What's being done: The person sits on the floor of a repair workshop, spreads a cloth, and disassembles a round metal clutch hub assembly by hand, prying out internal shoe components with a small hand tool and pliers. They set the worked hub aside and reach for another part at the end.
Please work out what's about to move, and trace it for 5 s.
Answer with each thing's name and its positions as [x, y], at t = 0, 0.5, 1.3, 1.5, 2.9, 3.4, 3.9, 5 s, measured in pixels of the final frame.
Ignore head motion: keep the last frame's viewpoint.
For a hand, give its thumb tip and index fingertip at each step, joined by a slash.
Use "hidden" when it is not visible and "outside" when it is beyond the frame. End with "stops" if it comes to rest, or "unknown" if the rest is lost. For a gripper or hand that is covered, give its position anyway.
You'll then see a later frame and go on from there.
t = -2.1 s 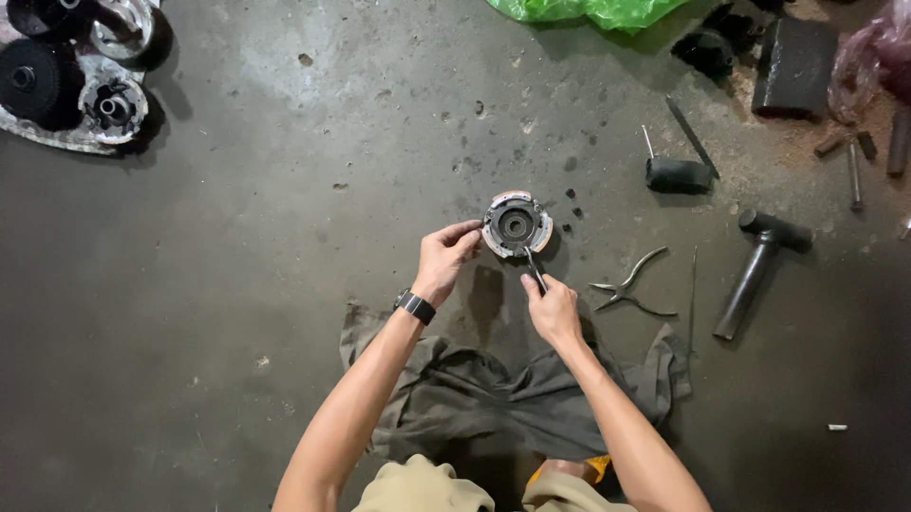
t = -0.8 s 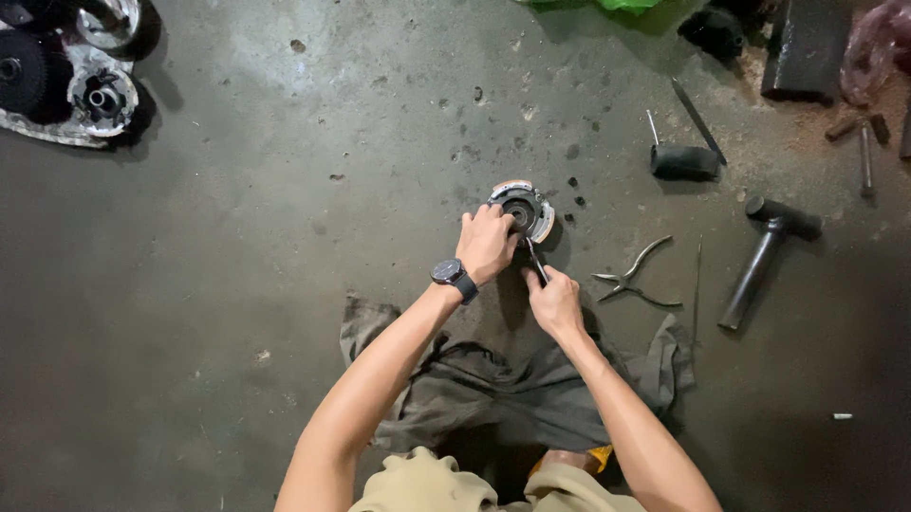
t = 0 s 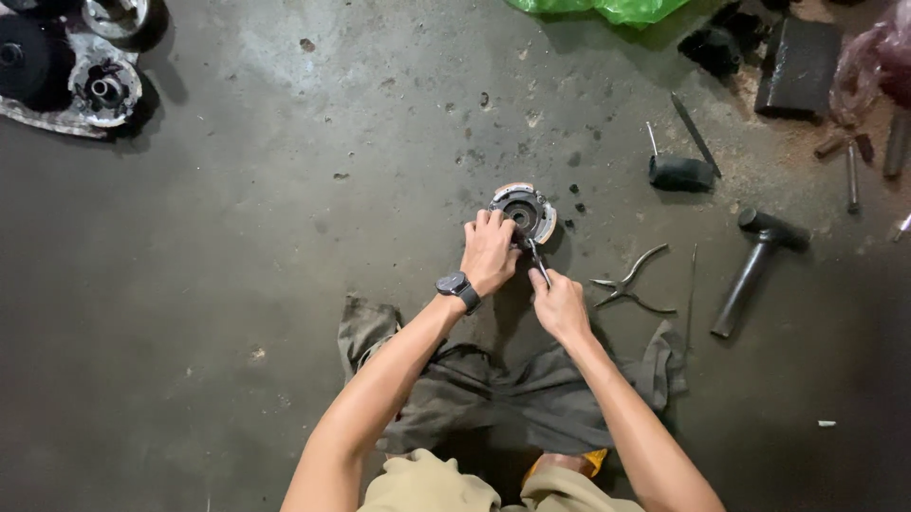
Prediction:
round metal clutch hub assembly: [521, 216] [522, 214] [523, 210] [521, 210] [522, 209] [517, 218] [457, 190] [460, 189]
dark-handled pliers: [541, 266] [538, 259] [552, 250] [550, 248] [546, 223] [595, 256] [654, 283] [739, 121]
left hand: [514, 254]/[513, 232] [515, 252]/[514, 233] [495, 251]/[513, 231] [495, 250]/[511, 231] [480, 251]/[491, 226] [541, 241]/[511, 184] [501, 241]/[478, 188] [526, 281]/[519, 253]
right hand: [533, 270]/[543, 282] [531, 262]/[541, 275] [542, 238]/[548, 251] [542, 234]/[553, 241] [545, 241]/[550, 232] [591, 267]/[593, 261] [645, 293]/[644, 299] [661, 175]/[679, 139]

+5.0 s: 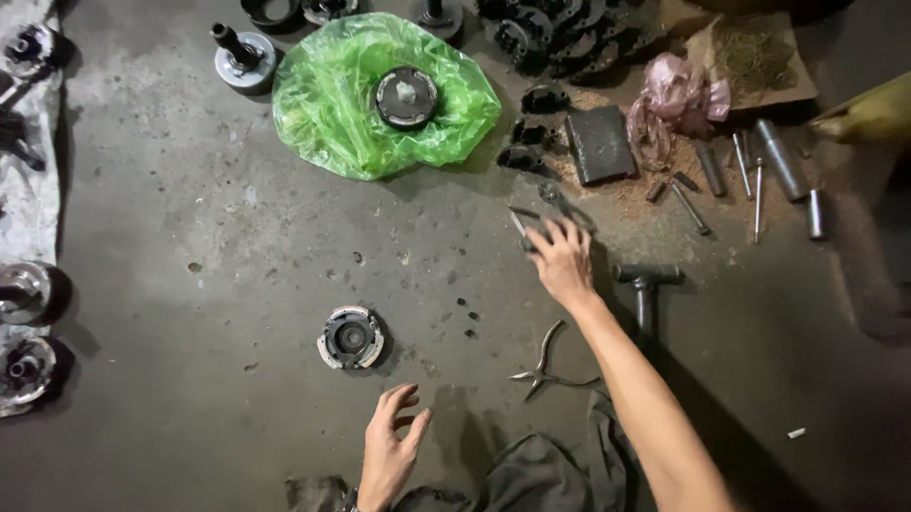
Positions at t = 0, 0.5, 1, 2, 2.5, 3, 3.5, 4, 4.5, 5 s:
round metal clutch hub assembly: [350, 338] [350, 338] [350, 338] [350, 338] [350, 338] [350, 338] [347, 350] [29, 388] outside outside
silver needle-nose pliers: [542, 374] [542, 374] [542, 374] [542, 374] [553, 373] [542, 214] [502, 232] hidden hidden hidden
metal T-shaped hammer: [646, 300] [650, 307] [524, 275] [508, 218] stops
left hand: [428, 414]/[415, 387] [415, 409]/[407, 387] [421, 421]/[415, 400] [427, 422]/[423, 402] [424, 411]/[421, 394] [396, 400]/[376, 381] [370, 365]/[320, 329] [81, 377]/outside outside [160, 391]/[154, 374]
right hand: [525, 265]/[524, 233] [620, 333]/[650, 318] [539, 307]/[548, 280] [568, 235]/[579, 230] [564, 378]/[559, 360] [531, 260]/[543, 235] [417, 392]/[411, 365] [293, 342]/[253, 302] [282, 339]/[256, 302] [292, 345]/[262, 307]

